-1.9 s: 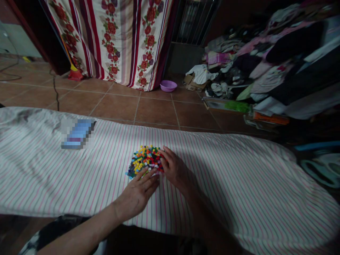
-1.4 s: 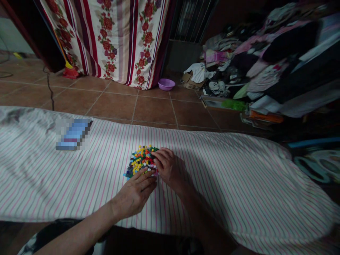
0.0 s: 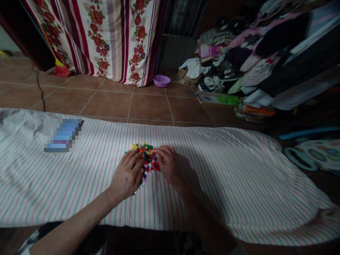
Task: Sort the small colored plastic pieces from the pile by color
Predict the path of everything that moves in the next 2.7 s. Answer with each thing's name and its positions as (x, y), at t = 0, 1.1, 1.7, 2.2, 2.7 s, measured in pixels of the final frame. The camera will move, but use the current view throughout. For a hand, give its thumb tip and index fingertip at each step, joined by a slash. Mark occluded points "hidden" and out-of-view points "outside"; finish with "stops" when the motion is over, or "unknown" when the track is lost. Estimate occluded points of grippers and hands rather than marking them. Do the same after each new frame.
left hand: (142, 169)/(146, 160) (127, 180)/(136, 169) (135, 162)/(139, 149) (143, 153)/(145, 146) (128, 177)/(131, 157)
right hand: (158, 154)/(152, 152) (149, 157)/(143, 148) (155, 154)/(151, 143) (155, 156)/(149, 145) (147, 168)/(146, 153)

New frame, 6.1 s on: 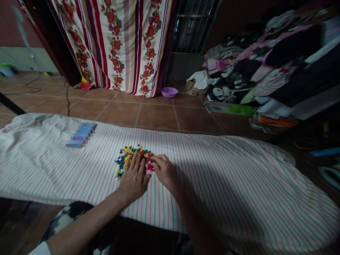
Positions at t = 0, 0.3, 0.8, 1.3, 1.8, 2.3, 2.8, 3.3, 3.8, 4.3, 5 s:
small dark green plastic piece: hidden hidden hidden hidden hidden (158, 155) (163, 154) (173, 145) (173, 145) (174, 144) (171, 143)
left hand: (150, 175)/(146, 160) (153, 181)/(151, 165) (143, 180)/(148, 167) (143, 183)/(146, 166) (156, 183)/(159, 167) (157, 186)/(160, 173) stops
right hand: (155, 163)/(149, 158) (155, 160)/(151, 158) (159, 160)/(155, 159) (157, 176)/(157, 171) (164, 158)/(162, 157) (158, 158)/(157, 157) (164, 157)/(160, 154) (174, 146)/(174, 145) (172, 146)/(173, 145) (174, 147)/(173, 144) (173, 146)/(170, 143)

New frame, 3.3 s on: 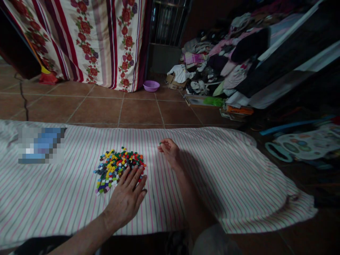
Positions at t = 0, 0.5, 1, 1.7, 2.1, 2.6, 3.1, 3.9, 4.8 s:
left hand: (145, 191)/(148, 178) (145, 191)/(148, 178) (144, 191)/(148, 178) (145, 190)/(147, 178) (144, 190)/(148, 177) (144, 190)/(148, 177) (141, 195)/(149, 183) (140, 190)/(144, 185) (139, 196)/(144, 192)
right hand: (161, 143)/(161, 143) (159, 144)/(160, 142) (161, 144)/(160, 141) (160, 143)/(157, 141) (161, 143)/(157, 142) (162, 143)/(158, 138) (152, 154)/(150, 155) (143, 162)/(140, 164) (142, 161)/(137, 162)

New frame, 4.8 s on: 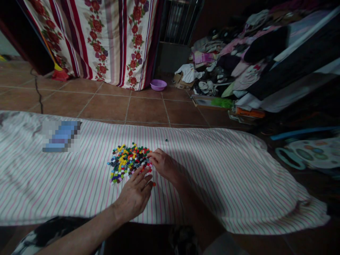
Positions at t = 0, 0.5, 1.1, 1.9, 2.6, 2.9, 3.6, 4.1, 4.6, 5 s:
small dark plastic piece: hidden hidden (151, 152) (156, 149) (165, 146) (174, 143) (177, 140) stops
left hand: (150, 189)/(155, 185) (151, 188)/(156, 185) (152, 188)/(157, 185) (160, 199)/(166, 192) (156, 188)/(156, 172) (156, 188)/(156, 172) (154, 188)/(156, 172) (155, 188)/(156, 172) (155, 188)/(157, 173) (151, 188)/(154, 175)
right hand: (152, 158)/(147, 158) (150, 156)/(147, 159) (152, 154)/(150, 154) (158, 151)/(155, 150) (167, 148)/(165, 146) (175, 145)/(173, 143) (178, 142)/(176, 140) (180, 143)/(176, 140) (178, 141)/(176, 137) (150, 154)/(144, 153)

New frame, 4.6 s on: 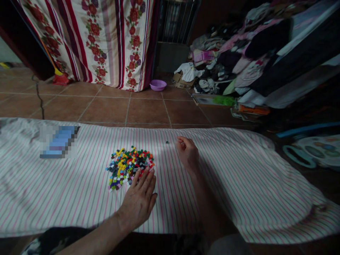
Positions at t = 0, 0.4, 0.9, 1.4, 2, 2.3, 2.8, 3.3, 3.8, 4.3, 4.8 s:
small dark plastic piece: hidden hidden hidden hidden hidden hidden (146, 156) (165, 152) (178, 149) (186, 146) (193, 143)
left hand: (156, 194)/(157, 178) (151, 195)/(155, 180) (127, 186)/(128, 170) (133, 176)/(133, 160) (127, 175)/(132, 167) (128, 176)/(133, 169) (139, 178)/(142, 170) (144, 174)/(146, 167) (146, 172)/(148, 167) (139, 168)/(140, 162) (137, 167)/(138, 163)
right hand: (179, 143)/(176, 138) (150, 157)/(144, 156) (144, 160)/(139, 160) (144, 161)/(138, 162) (144, 163)/(139, 162) (143, 161)/(138, 159) (148, 159)/(145, 157) (165, 155)/(161, 152) (177, 151)/(174, 147) (185, 148)/(182, 144) (194, 146)/(191, 142)

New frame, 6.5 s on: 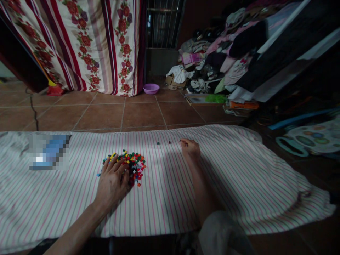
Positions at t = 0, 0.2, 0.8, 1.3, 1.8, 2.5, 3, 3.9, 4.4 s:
left hand: (127, 171)/(129, 167) (128, 171)/(129, 168) (126, 171)/(129, 169) (117, 172)/(122, 165) (113, 178)/(116, 177) (111, 183)/(116, 180) (111, 181)/(116, 174) stops
right hand: (182, 142)/(180, 140) (183, 142)/(181, 140) (184, 143)/(182, 140) (143, 159)/(138, 156) (134, 164)/(130, 165) (143, 165)/(140, 162) (145, 167)/(142, 163) stops

